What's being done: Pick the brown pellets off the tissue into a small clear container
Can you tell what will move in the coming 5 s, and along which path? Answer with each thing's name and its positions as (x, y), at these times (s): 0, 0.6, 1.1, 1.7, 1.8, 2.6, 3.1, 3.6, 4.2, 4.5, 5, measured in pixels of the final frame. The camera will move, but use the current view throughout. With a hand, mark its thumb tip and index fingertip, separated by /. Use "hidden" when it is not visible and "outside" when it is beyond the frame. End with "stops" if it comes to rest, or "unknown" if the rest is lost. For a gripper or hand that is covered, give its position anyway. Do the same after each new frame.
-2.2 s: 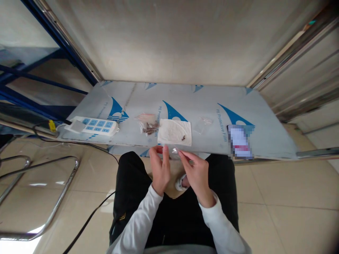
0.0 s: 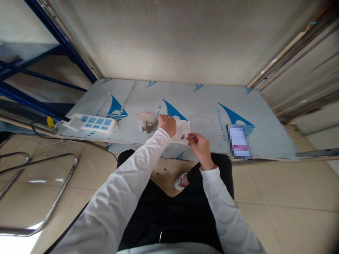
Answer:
small clear zip bag: (183, 140) (183, 144) (184, 148) (197, 133) (202, 127) (204, 121) stops
small clear zip bag: hidden hidden hidden hidden hidden (148, 123) (147, 121) (168, 174) (167, 195) (165, 188) (173, 183)
left hand: (170, 125)/(171, 121) (172, 124)/(171, 120) (175, 122)/(175, 120) (187, 144)/(179, 130) (172, 139)/(166, 131) (147, 119)/(141, 118) (141, 116)/(140, 117) (170, 172)/(168, 171) (174, 208)/(174, 205) unknown
right hand: (189, 135)/(186, 135) (189, 141)/(187, 140) (190, 144)/(188, 143) (202, 124)/(200, 127) (206, 119)/(204, 124) (187, 126)/(186, 121) (179, 134)/(178, 130) (175, 178)/(170, 173) (167, 209)/(169, 209) (169, 193)/(174, 197) (185, 181)/(176, 182)

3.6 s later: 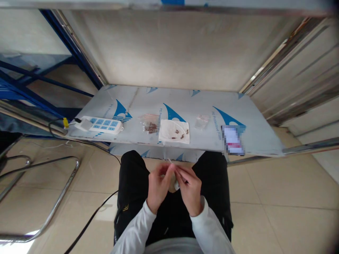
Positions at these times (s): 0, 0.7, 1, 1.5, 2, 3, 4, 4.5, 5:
small clear zip bag: (171, 167) (171, 183) (168, 180) (176, 174) (184, 152) (179, 127) (178, 126) (195, 118) (200, 121)
left hand: (173, 164)/(171, 164) (177, 192)/(177, 193) unknown
right hand: (177, 169)/(173, 165) (172, 193)/(173, 196) (172, 183)/(176, 188) (186, 172)/(178, 173) (189, 154)/(193, 146) (184, 131)/(182, 127) (181, 130)/(180, 124) (192, 123)/(195, 111) (208, 129)/(221, 119)

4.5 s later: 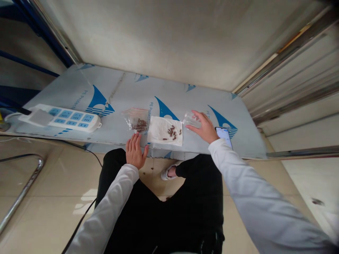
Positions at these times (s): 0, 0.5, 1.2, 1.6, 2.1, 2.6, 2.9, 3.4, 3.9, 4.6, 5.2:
small clear zip bag: hidden (138, 123) (153, 135) (158, 148) (164, 157) (166, 155) (171, 144) (177, 137) (179, 135) (195, 122) hidden
small clear zip bag: hidden hidden hidden hidden hidden hidden hidden hidden hidden (135, 124) (141, 120)
left hand: (147, 146)/(141, 135) (142, 126)/(135, 117) (149, 139)/(151, 134) (160, 142)/(158, 144) (170, 159)/(167, 164) (170, 161)/(166, 166) (172, 153)/(172, 133) (166, 125)/(166, 122) unknown
right hand: (188, 124)/(192, 111) (204, 133)/(219, 122) (159, 125)/(157, 123) (167, 155)/(158, 149) (167, 163)/(163, 165) (174, 159)/(168, 156) (175, 149)/(173, 140) (183, 136)/(181, 131) (182, 137)/(181, 132) (198, 119)/(206, 115) (175, 125)/(176, 116)

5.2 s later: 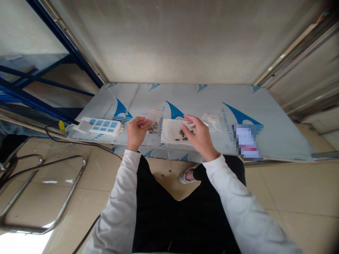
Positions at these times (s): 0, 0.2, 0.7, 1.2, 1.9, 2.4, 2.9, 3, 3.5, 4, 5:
small clear zip bag: (153, 123) (154, 124) (151, 125) (135, 123) (172, 158) (176, 177) (174, 167) (177, 161) (180, 136) (186, 141) (210, 121)
small clear zip bag: (156, 116) (160, 117) (156, 120) (148, 123) hidden hidden hidden hidden hidden hidden hidden
left hand: (151, 121)/(147, 121) (156, 124)/(152, 123) (151, 123)/(150, 123) (128, 122)/(130, 122) (175, 160)/(175, 159) (180, 174)/(180, 179) (180, 171)/(179, 177) (182, 172)/(179, 178) (166, 122)/(169, 123) (183, 113)/(181, 113) (144, 122)/(140, 122)
right hand: (184, 125)/(184, 117) (164, 120)/(166, 112) (157, 119)/(161, 121) (148, 112)/(153, 112) (176, 163)/(174, 168) (178, 177)/(175, 186) (184, 172)/(175, 168) (182, 168)/(177, 159) (180, 138)/(179, 134) (194, 140)/(191, 136) (215, 114)/(222, 114)

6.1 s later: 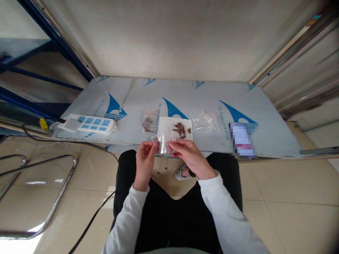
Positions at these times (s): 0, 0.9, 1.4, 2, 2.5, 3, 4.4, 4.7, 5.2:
small clear zip bag: (163, 145) (169, 181) (176, 184) (171, 164) (170, 132) (184, 143) (177, 121) stops
left hand: (157, 144)/(154, 145) (172, 181)/(172, 186) (173, 183)/(171, 193) (174, 181)/(170, 187) (159, 121)/(160, 121) (179, 114)/(178, 113) (175, 117)/(176, 118) (177, 118)/(177, 116) (176, 122)/(175, 122)
right hand: (169, 142)/(165, 145) (173, 185)/(172, 194) (182, 183)/(175, 183) (172, 169)/(170, 162) (179, 132)/(175, 132) (193, 141)/(190, 140) (183, 120)/(180, 119) (186, 119)/(182, 118) (185, 120)/(182, 118)

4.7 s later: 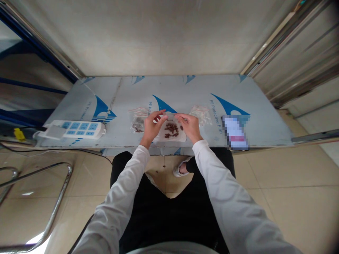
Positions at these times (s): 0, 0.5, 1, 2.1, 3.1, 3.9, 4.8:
small clear zip bag: (169, 116) (169, 118) (173, 124) (198, 116) hidden hidden hidden
small clear zip bag: hidden hidden hidden (135, 123) (162, 165) (163, 182) (161, 161)
left hand: (167, 116)/(166, 113) (166, 120)/(166, 120) (172, 123)/(170, 123) (128, 124)/(127, 123) (167, 170)/(168, 169) (169, 184)/(169, 189) (149, 159)/(163, 155)
right hand: (176, 116)/(173, 115) (175, 118)/(173, 115) (176, 124)/(177, 120) (197, 121)/(203, 112) (169, 176)/(163, 175) (171, 182)/(168, 187) (165, 165)/(164, 156)

